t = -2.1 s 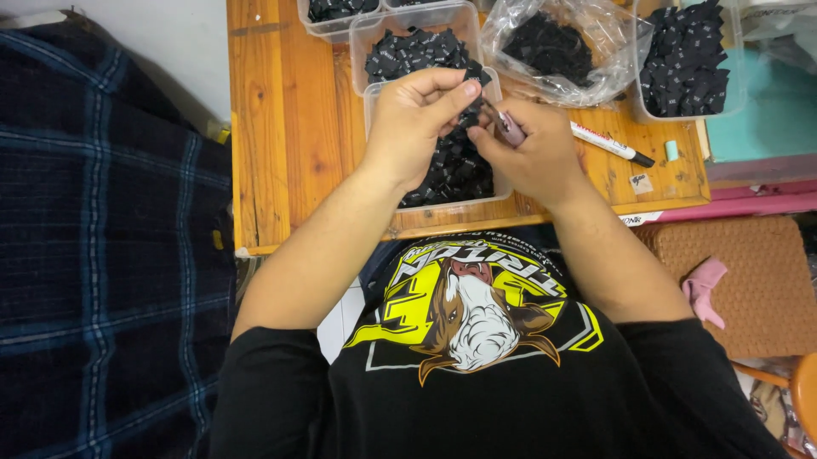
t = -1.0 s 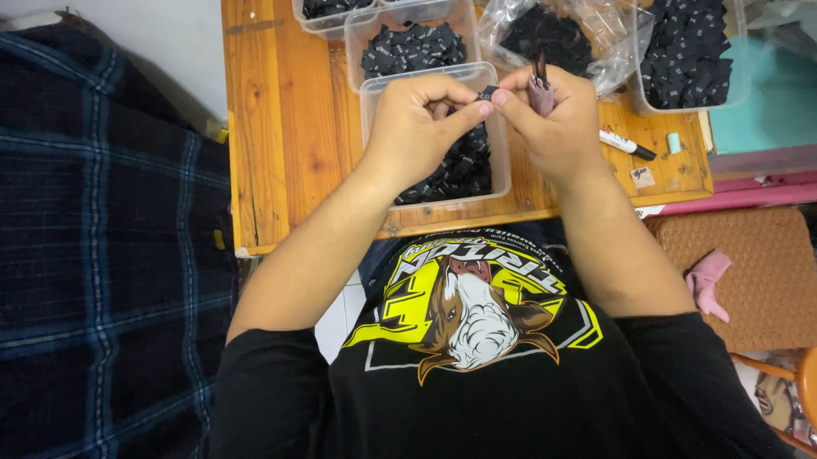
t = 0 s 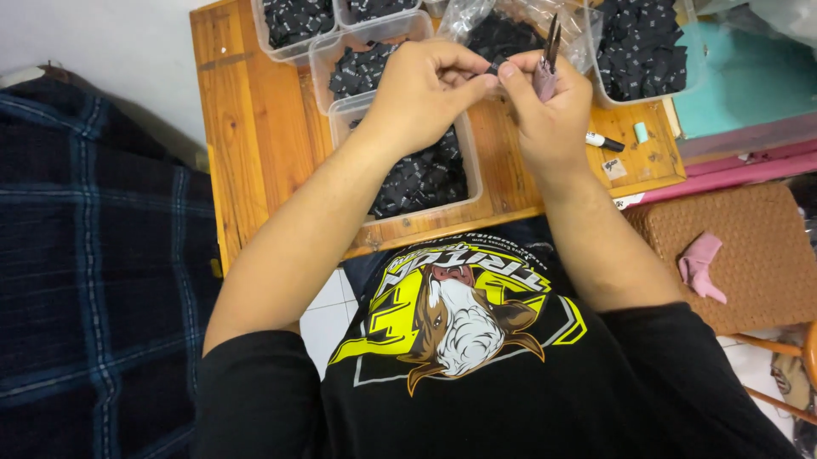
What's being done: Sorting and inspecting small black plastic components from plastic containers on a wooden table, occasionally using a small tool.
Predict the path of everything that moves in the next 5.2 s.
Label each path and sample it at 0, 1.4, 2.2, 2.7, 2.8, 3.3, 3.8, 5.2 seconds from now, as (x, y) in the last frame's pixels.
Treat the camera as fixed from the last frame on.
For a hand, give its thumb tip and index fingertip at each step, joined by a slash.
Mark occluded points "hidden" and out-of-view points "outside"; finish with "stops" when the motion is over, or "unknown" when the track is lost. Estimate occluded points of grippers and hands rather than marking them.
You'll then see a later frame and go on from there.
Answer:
pink-handled thread snips: (548, 65) (542, 84) (540, 85) (540, 85) (540, 84) (539, 86) (544, 85) (538, 89)
small black fabric label: (495, 68) (519, 65) (521, 68) stops
left hand: (494, 82)/(489, 75) (511, 58)/(509, 66) (513, 63)/(512, 71) (512, 65)/(511, 73) (512, 65)/(512, 70) (513, 69)/(513, 75) stops
right hand: (506, 65)/(504, 73) (545, 88)/(535, 77) (539, 89)/(531, 79) (542, 90)/(532, 80) (543, 89)/(534, 79) (541, 92)/(532, 80) (548, 91)/(537, 81) (538, 95)/(530, 84)

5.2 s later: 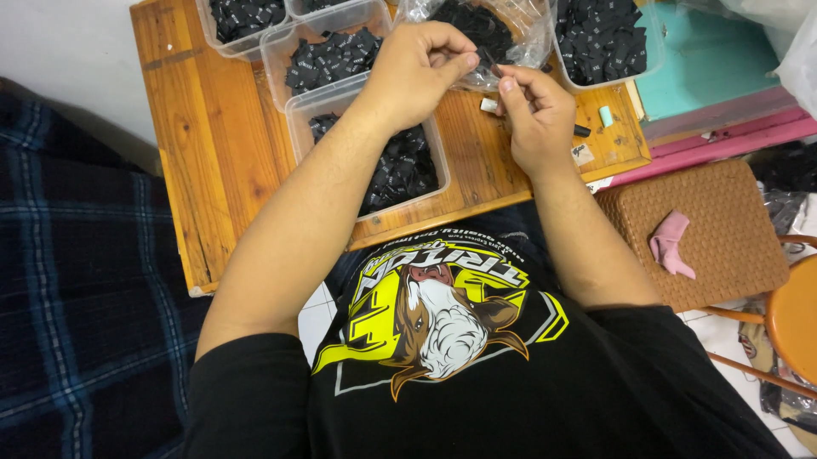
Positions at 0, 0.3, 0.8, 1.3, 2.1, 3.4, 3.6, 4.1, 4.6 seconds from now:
pink-handled thread snips: (504, 75) (504, 75) (504, 76) (527, 85) (528, 90) (533, 88) (532, 91) (528, 75) (507, 82)
small black fabric label: (485, 59) (485, 59) (485, 60) (490, 66) (495, 74) (499, 80) (500, 85) (489, 66) (484, 68)
left hand: (477, 57)/(476, 65) (478, 57)/(477, 65) (477, 59)/(477, 66) (482, 69)/(483, 66) (495, 85)/(491, 85) (493, 76)/(491, 78) (492, 83)/(494, 81) (484, 68)/(480, 72) (478, 65)/(475, 70)
right hand: (504, 82)/(496, 70) (505, 82)/(497, 70) (506, 82)/(496, 70) (504, 86)/(508, 67) (504, 91)/(508, 79) (507, 91)/(510, 83) (505, 90)/(508, 93) (528, 81)/(510, 72) (505, 88)/(495, 74)

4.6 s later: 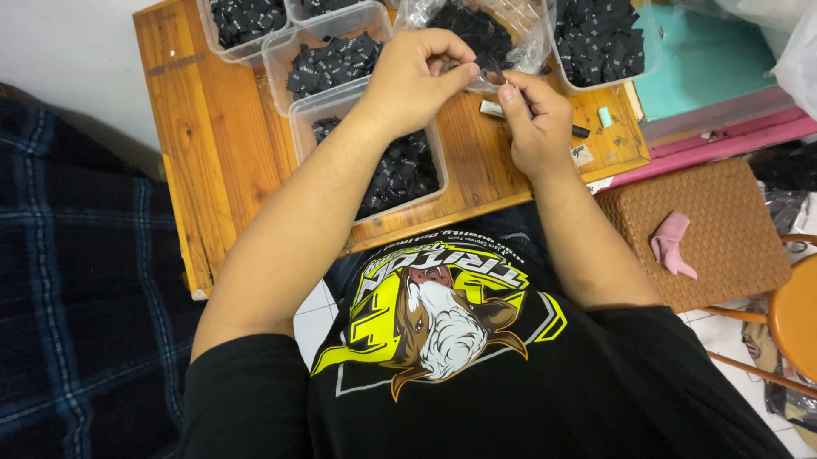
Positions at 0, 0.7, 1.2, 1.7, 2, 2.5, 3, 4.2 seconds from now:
pink-handled thread snips: (506, 83) (505, 82) (506, 81) (506, 82) (517, 75) (523, 75) (520, 89) (498, 97)
small black fabric label: (483, 70) (486, 71) (486, 71) (484, 71) (473, 58) (471, 47) (465, 33) (330, 34)
left hand: (477, 67)/(473, 72) (479, 70)/(477, 75) (480, 71)/(477, 74) (479, 69)/(475, 72) (475, 64)/(477, 49) (472, 51)/(477, 24) (466, 39)/(467, 17) (327, 42)/(327, 27)
right hand: (504, 89)/(494, 76) (503, 89)/(493, 78) (503, 89)/(493, 77) (506, 87)/(494, 79) (519, 81)/(504, 70) (519, 83)/(523, 59) (507, 86)/(513, 55) (497, 99)/(499, 59)

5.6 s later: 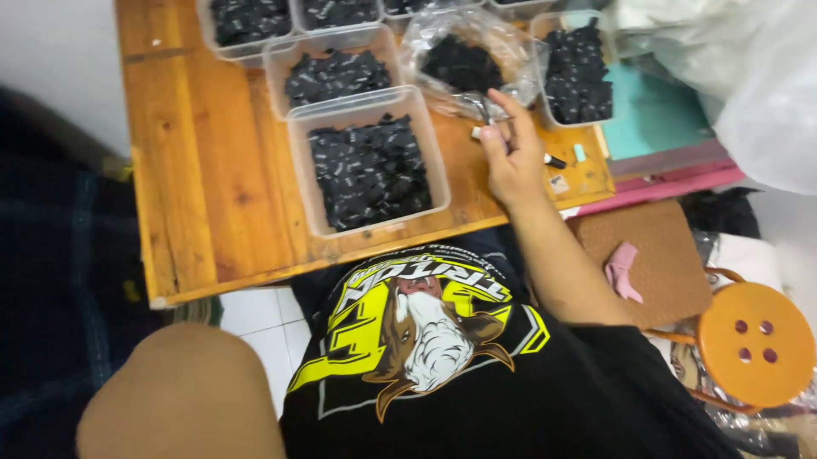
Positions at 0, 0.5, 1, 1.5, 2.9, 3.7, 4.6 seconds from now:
small black fabric label: hidden hidden hidden hidden (362, 134) (358, 73) hidden

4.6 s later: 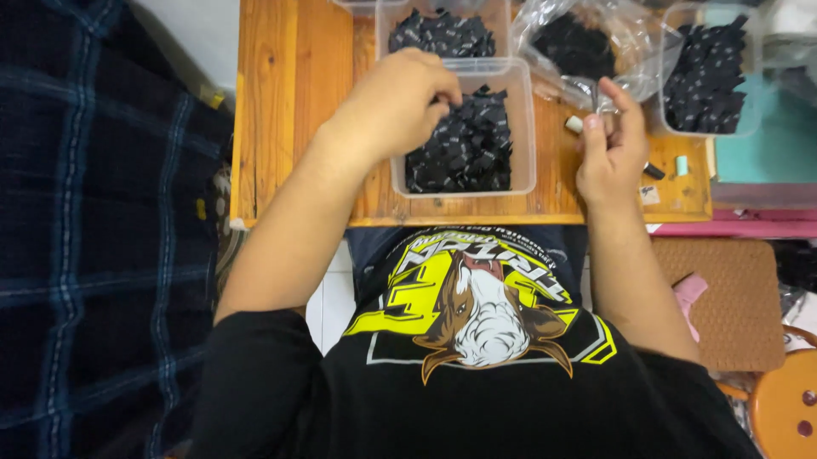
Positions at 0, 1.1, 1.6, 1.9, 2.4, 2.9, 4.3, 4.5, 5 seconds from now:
small black fabric label: hidden (444, 107) (448, 74) (454, 75) (446, 22) hidden hidden hidden hidden
small black fabric label: hidden hidden hidden hidden hidden hidden (448, 112) (451, 115) (449, 80)
left hand: (440, 102)/(454, 101) (444, 116)/(456, 91) (450, 87)/(447, 77) (458, 84)/(446, 86) (446, 23)/(437, 16) (409, 154)/(428, 152) (444, 110)/(433, 120) (448, 116)/(428, 125) (443, 71)/(437, 81)

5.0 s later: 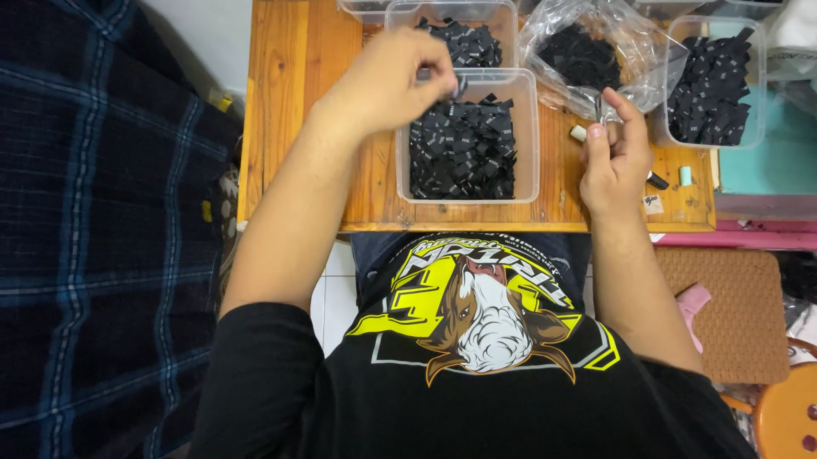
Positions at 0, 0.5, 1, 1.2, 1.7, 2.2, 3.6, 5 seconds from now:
small black fabric label: hidden hidden hidden hidden (453, 136) (449, 119) (429, 50) hidden
left hand: (451, 78)/(445, 88) (458, 32)/(451, 25) (420, 149)/(436, 158) (421, 153)/(428, 161) (431, 136)/(456, 138) (438, 119)/(452, 125) (428, 56)/(438, 49) (396, 41)/(392, 46)
right hand: (597, 124)/(607, 92) (597, 127)/(606, 94) (596, 123)/(606, 91) (596, 123)/(605, 92) (596, 122)/(606, 91) (595, 123)/(604, 91) (595, 123)/(605, 92) (535, 131)/(534, 120)

